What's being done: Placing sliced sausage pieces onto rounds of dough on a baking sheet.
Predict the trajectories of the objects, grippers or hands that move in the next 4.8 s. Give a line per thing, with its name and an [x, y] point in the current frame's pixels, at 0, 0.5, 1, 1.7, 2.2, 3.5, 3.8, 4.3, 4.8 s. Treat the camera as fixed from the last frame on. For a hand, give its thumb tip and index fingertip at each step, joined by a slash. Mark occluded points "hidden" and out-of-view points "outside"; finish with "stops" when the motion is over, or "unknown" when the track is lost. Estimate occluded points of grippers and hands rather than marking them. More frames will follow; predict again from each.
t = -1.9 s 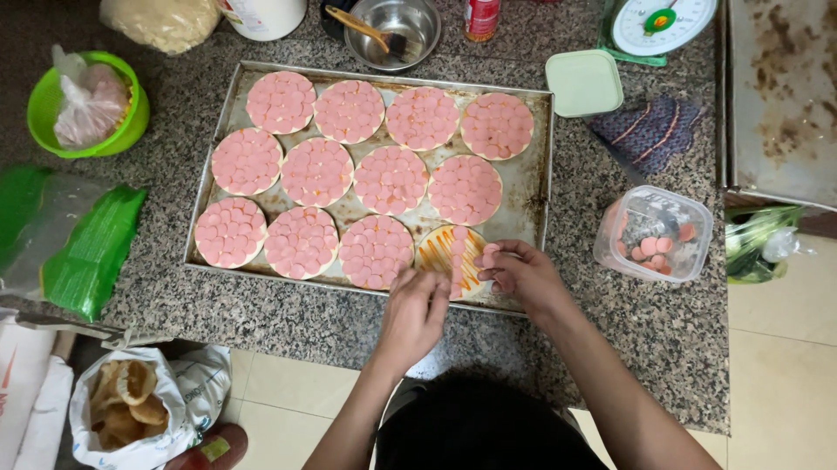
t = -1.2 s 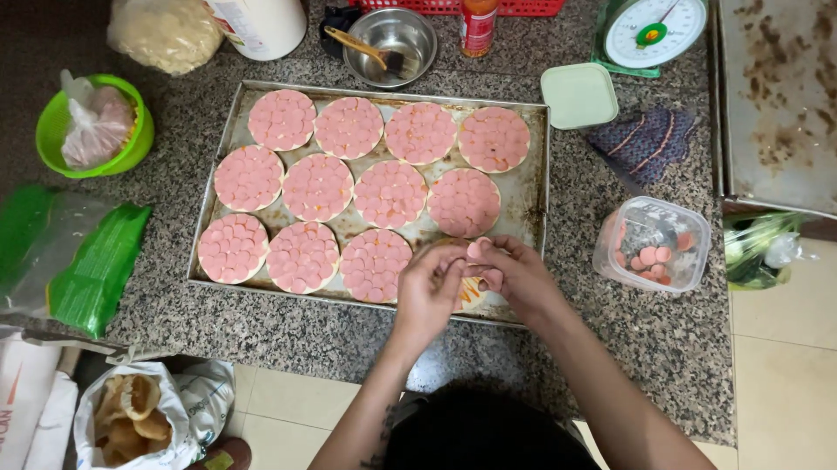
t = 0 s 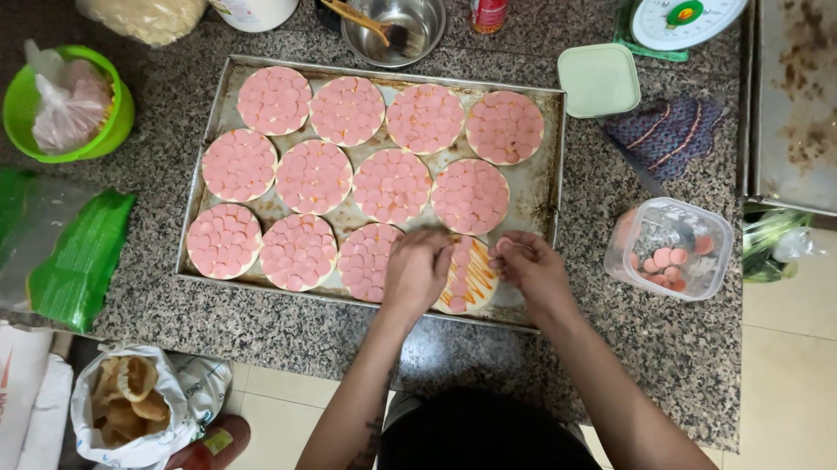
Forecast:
handful of pink sausage slices: [504, 248] [504, 248] [504, 248] [491, 250] [483, 252] [466, 260] [476, 267] [472, 262] [474, 273]
left hand: [453, 250]/[453, 251] [457, 241]/[453, 243] [454, 235]/[444, 237] [460, 238]/[450, 245] [425, 248]/[421, 250] [416, 254]/[409, 261] [432, 261]/[426, 265] [424, 255]/[415, 256] [470, 283]/[469, 266]
right hand: [503, 244]/[506, 236] [505, 244]/[504, 241] [506, 246]/[506, 242] [497, 242]/[494, 241] [484, 246]/[484, 245] [473, 261]/[464, 250] [483, 273]/[472, 242] [481, 262]/[477, 243] [490, 219]/[465, 220]

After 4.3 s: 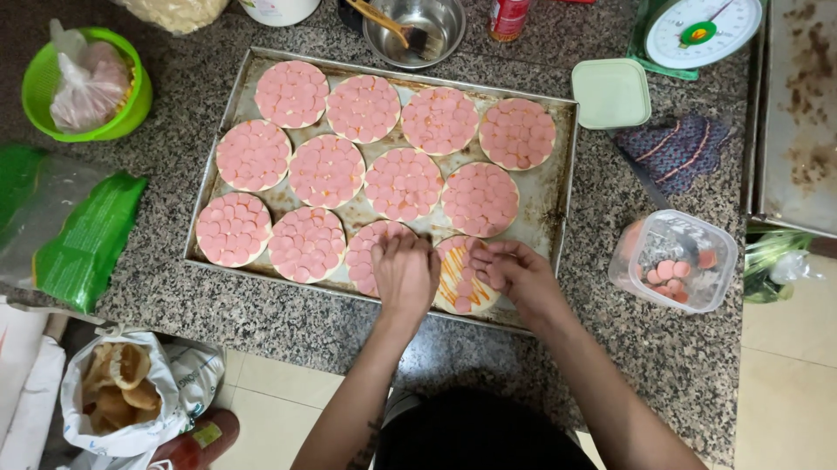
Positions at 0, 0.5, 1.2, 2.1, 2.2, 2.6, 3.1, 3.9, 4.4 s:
handful of pink sausage slices: [484, 262] [486, 273] [467, 261] [485, 264] [482, 264] [462, 268] [478, 267] stops
left hand: [437, 253]/[427, 253] [483, 282]/[482, 265] [441, 255]/[440, 253] [431, 267]/[421, 268] [431, 265]/[421, 267] [456, 272]/[453, 263] [420, 270]/[416, 281] [435, 282]/[424, 292] [431, 280]/[419, 273]
right hand: [494, 263]/[490, 244] [506, 220]/[480, 221] [466, 267]/[464, 242] [483, 260]/[480, 251] [485, 260]/[479, 251] [476, 258]/[467, 251] [478, 252]/[471, 242] [489, 260]/[478, 241] [494, 239]/[478, 237]

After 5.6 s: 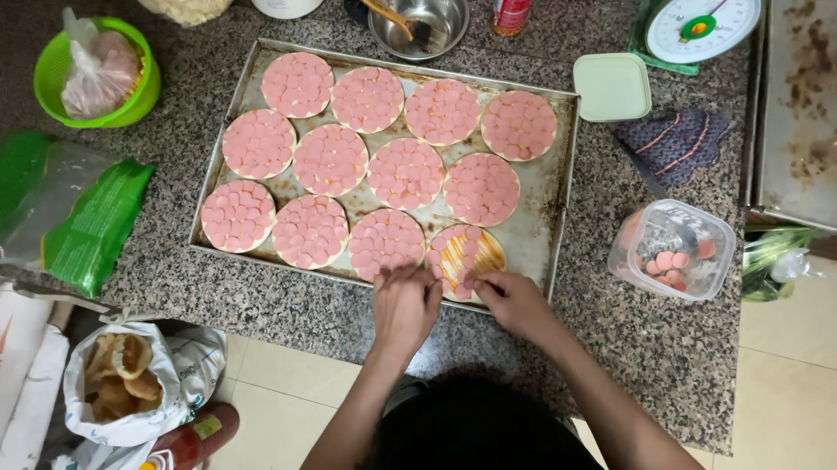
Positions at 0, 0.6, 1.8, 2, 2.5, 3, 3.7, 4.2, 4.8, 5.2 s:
handful of pink sausage slices: hidden hidden hidden hidden hidden hidden [692, 233] [643, 243] [720, 268] [729, 272]
left hand: [443, 286]/[437, 290] [441, 280]/[432, 280] [539, 287]/[539, 270] [550, 296]/[546, 280] [559, 318]/[556, 308] [566, 312]/[558, 308] [592, 315]/[587, 302] [653, 278]/[655, 263] [594, 217]/[593, 207] [593, 193]/[587, 189]
right hand: [470, 287]/[467, 284] [469, 294]/[462, 290] [682, 236]/[671, 217] [647, 241]/[641, 210] [648, 244]/[637, 204] [646, 241]/[643, 214] [692, 225]/[678, 213] [651, 211]/[614, 212] [741, 234]/[725, 248] [753, 240]/[729, 247]

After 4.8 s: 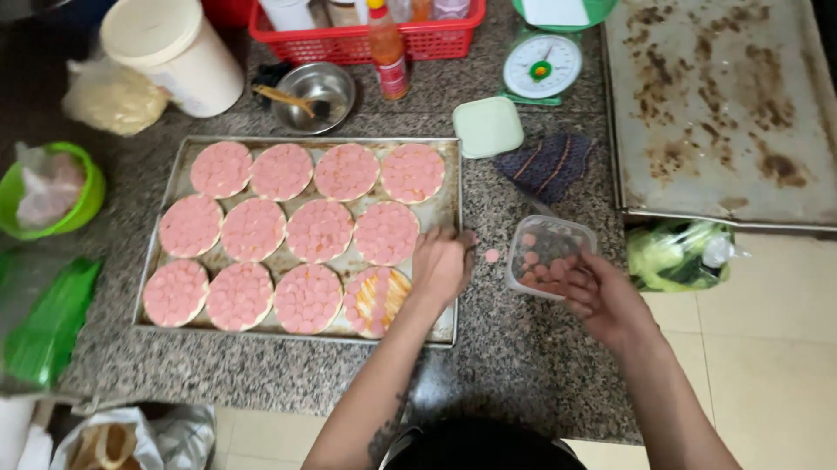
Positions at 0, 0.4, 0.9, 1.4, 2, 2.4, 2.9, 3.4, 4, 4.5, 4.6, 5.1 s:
handful of pink sausage slices: [575, 282] [589, 284] [584, 281] [479, 266] [414, 288] [390, 300] [378, 307] [399, 315] [389, 311] [390, 306] [389, 305] [381, 304]
left hand: [472, 254]/[472, 244] [481, 230]/[478, 227] [496, 246]/[497, 248] [462, 278]/[468, 249] [376, 292]/[378, 289] [359, 297]/[364, 283] [320, 330]/[318, 343] [357, 336]/[351, 343] [329, 323]/[326, 335] [347, 346]/[350, 343] [349, 347]/[353, 344] [335, 331]/[343, 328]
right hand: [585, 250]/[574, 264] [602, 253]/[585, 261] [586, 246]/[565, 253] [477, 250]/[469, 249] [408, 277]/[396, 264] [387, 276]/[379, 273] [379, 303]/[370, 284] [398, 299]/[394, 301] [387, 300]/[389, 299] [385, 302]/[388, 296] [385, 301]/[387, 297] [378, 305]/[383, 297]

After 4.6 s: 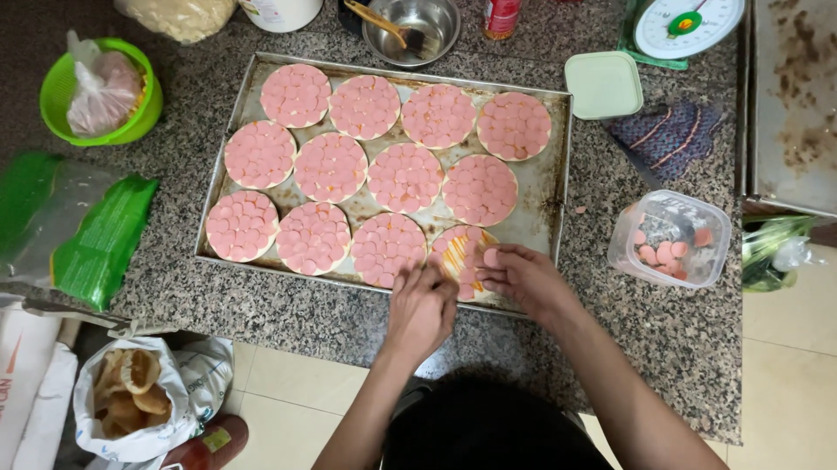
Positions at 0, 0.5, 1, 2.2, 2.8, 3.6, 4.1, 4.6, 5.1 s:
left hand: [452, 298]/[455, 295] [450, 280]/[457, 277] [441, 247]/[436, 253] [494, 260]/[494, 249] [490, 251]/[485, 251] [460, 257]/[452, 260] [480, 263]/[479, 253] [445, 258]/[440, 263] [457, 272]/[449, 275]
right hand: [493, 255]/[487, 251] [485, 258]/[484, 250] [503, 251]/[494, 238] [510, 243]/[490, 241] [493, 248]/[482, 249] [501, 256]/[495, 250] [496, 257]/[488, 254] [497, 252]/[492, 249] [495, 259]/[491, 253]

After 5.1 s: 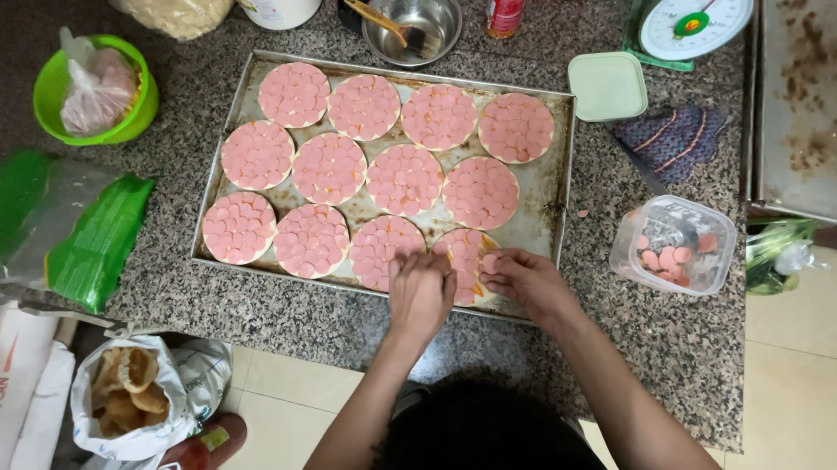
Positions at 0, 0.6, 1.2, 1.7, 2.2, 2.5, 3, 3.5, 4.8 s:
left hand: [457, 275]/[449, 277] [472, 269]/[470, 261] [443, 260]/[441, 264] [445, 252]/[434, 257] [428, 261]/[423, 269] [447, 271]/[441, 274] [446, 264]/[434, 258] [470, 266]/[475, 254] [444, 278]/[438, 282]
right hand: [496, 262]/[491, 255] [475, 274]/[475, 262] [491, 265]/[487, 254] [484, 264]/[479, 258] [493, 254]/[482, 249] [491, 259]/[488, 253] [489, 262]/[482, 259] [478, 260]/[474, 262] [486, 259]/[484, 259]

